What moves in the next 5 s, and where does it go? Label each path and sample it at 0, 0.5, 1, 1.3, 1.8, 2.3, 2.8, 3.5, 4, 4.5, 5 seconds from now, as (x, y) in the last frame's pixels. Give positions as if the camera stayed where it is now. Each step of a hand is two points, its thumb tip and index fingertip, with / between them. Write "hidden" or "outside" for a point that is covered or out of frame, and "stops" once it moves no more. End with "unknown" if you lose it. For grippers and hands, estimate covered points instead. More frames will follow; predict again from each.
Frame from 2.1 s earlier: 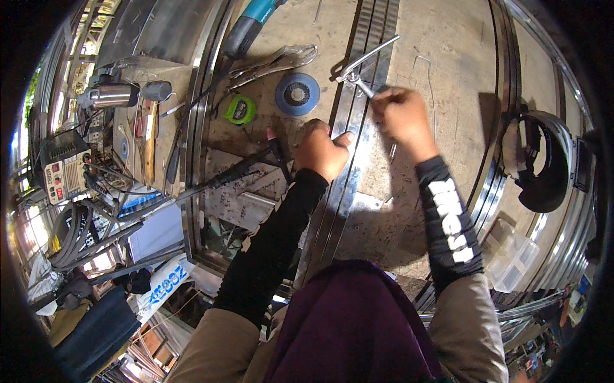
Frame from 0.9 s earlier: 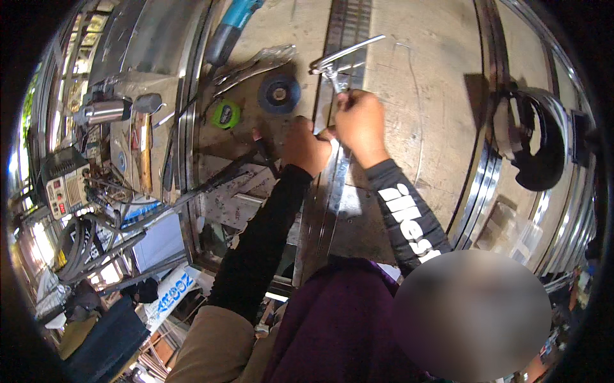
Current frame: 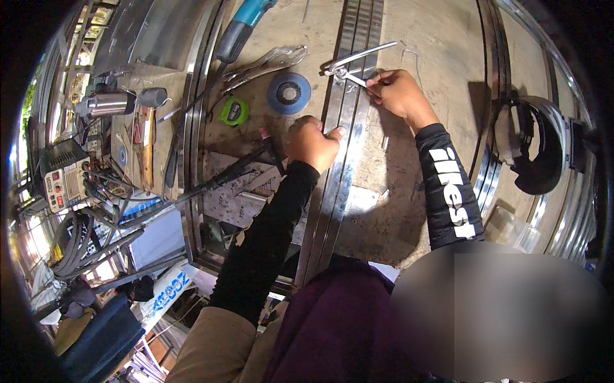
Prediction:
small silver wrench: (362, 83) (364, 88) (360, 91) (361, 92) (356, 91) (354, 90) (347, 88) (371, 89) (374, 89) (366, 92) (352, 93)
left hand: (339, 128)/(320, 135) (349, 128)/(326, 130) (348, 134)/(330, 132) (343, 137)/(332, 134) (344, 137)/(330, 131) (341, 139)/(331, 133) (342, 134)/(328, 133) (352, 133)/(328, 139) (356, 135)/(334, 136) (349, 136)/(337, 135) (345, 136)/(334, 134)
right hand: (369, 85)/(368, 87) (365, 92)/(370, 106) (363, 98)/(369, 103) (361, 100)/(367, 104) (355, 98)/(358, 101) (352, 101)/(355, 104) (342, 98)/(338, 97) (375, 94)/(374, 96) (379, 92)/(383, 100) (365, 98)/(370, 108) (354, 98)/(351, 105)

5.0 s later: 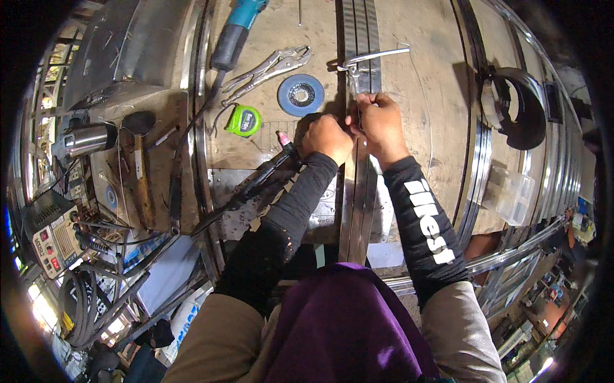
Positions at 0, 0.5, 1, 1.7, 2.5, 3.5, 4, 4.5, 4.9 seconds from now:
small silver wrench: (356, 88) (376, 88) (374, 83) (358, 85) (377, 84) (341, 93) (368, 87) (357, 85) (336, 91)
left hand: (349, 131)/(337, 131) (365, 130)/(340, 136) (362, 130)/(340, 134) (358, 133)/(346, 130) (357, 138)/(341, 134) (345, 136)/(344, 131) (357, 140)/(337, 130) (360, 141)/(341, 132) (351, 132)/(344, 132)
right hand: (359, 93)/(356, 100) (383, 93)/(382, 100) (383, 89)/(383, 94) (349, 98)/(344, 100) (385, 91)/(382, 97) (340, 95)/(329, 96) (372, 91)/(367, 102) (359, 94)/(353, 102) (336, 93)/(325, 94)

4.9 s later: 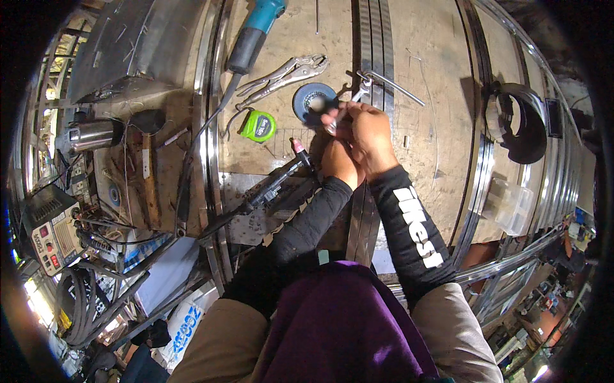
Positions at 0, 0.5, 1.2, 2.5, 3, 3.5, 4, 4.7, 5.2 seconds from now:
small silver wrench: (353, 101) (376, 98) (365, 96) (373, 106) (352, 100) (348, 123) (355, 113) (426, 58) (426, 53)
bent steel rod handle: (397, 87) (397, 87) (397, 87) (387, 94) (387, 86) (389, 88) (389, 92) (393, 73) (384, 67)
left hand: (363, 142)/(356, 142) (373, 153)/(356, 146) (369, 146)/(356, 140) (366, 151)/(349, 143) (367, 148)/(353, 139) (358, 151)/(354, 144) stops
right hand: (353, 104)/(342, 104) (377, 107)/(373, 116) (368, 108)/(361, 109) (378, 123)/(390, 109) (357, 122)/(372, 110) (361, 130)/(366, 116) (367, 124)/(373, 118) (411, 68)/(410, 67) (411, 50)/(402, 63)

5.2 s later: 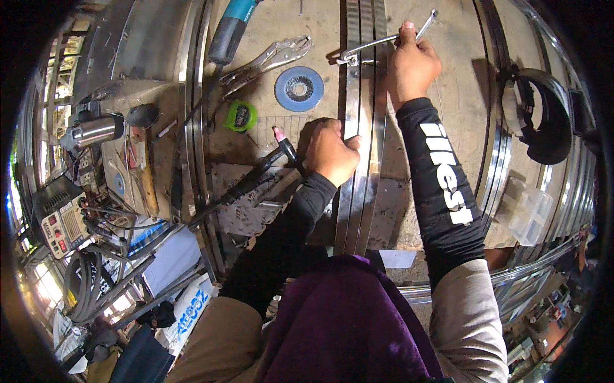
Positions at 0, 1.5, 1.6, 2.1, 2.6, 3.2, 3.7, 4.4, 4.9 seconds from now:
small silver wrench: (424, 28) (295, 63) (308, 35) (369, 35) (354, 46) (372, 48) (385, 46) (359, 43) (352, 48)
bent steel rod handle: (370, 44) hidden (329, 57) (326, 53) stops
left hand: (354, 141)/(343, 134) (358, 140)/(347, 133) (356, 137)/(344, 130) (358, 136)/(339, 139) (361, 134)/(340, 127) (361, 132)/(341, 130) (361, 129)/(341, 131) (373, 124)/(348, 125) (371, 124)/(348, 125)
right hand: (405, 25)/(398, 40) (320, 61)/(321, 47) (315, 47)/(319, 32) (376, 29)/(378, 27) (353, 40)/(352, 37) (374, 44)/(380, 39) (388, 42)/(400, 41) (358, 41)/(356, 32) (350, 46)/(342, 40)

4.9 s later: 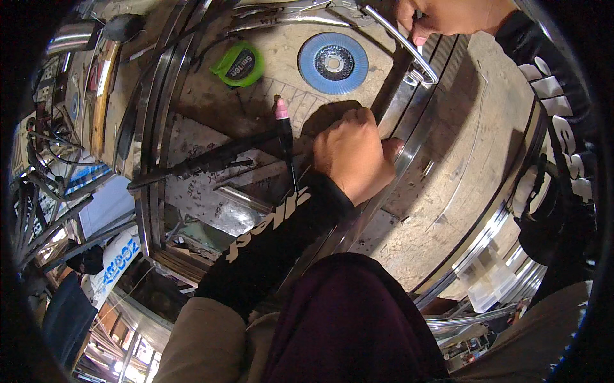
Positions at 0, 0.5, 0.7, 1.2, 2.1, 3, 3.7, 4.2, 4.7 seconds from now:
small silver wrench: (418, 50) (435, 63) (439, 73) (437, 51) (427, 53) (434, 71) (429, 50) (437, 60) (437, 75)
right hand: (419, 47)/(412, 35) (442, 56)/(448, 56) (444, 69)/(451, 76) (441, 45)/(444, 34) (432, 46)/(432, 40) (440, 72)/(457, 76) (430, 45)/(443, 33) (441, 52)/(455, 47) (446, 74)/(462, 88)

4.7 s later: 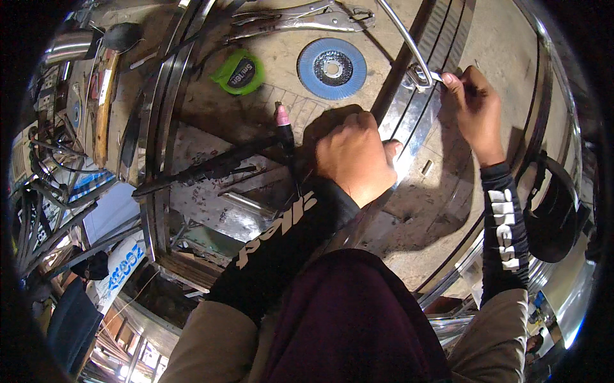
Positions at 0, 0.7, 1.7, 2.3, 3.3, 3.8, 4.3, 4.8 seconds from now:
small silver wrench: (436, 77) (430, 53) (457, 70) (433, 58) (444, 56) (435, 61) (432, 78) (435, 62)
right hand: (445, 75)/(461, 88) (430, 48)/(444, 38) (462, 68)/(474, 84) (435, 53)/(450, 43) (451, 47)/(467, 49) (436, 53)/(454, 50) (441, 75)/(458, 94) (441, 53)/(459, 56)

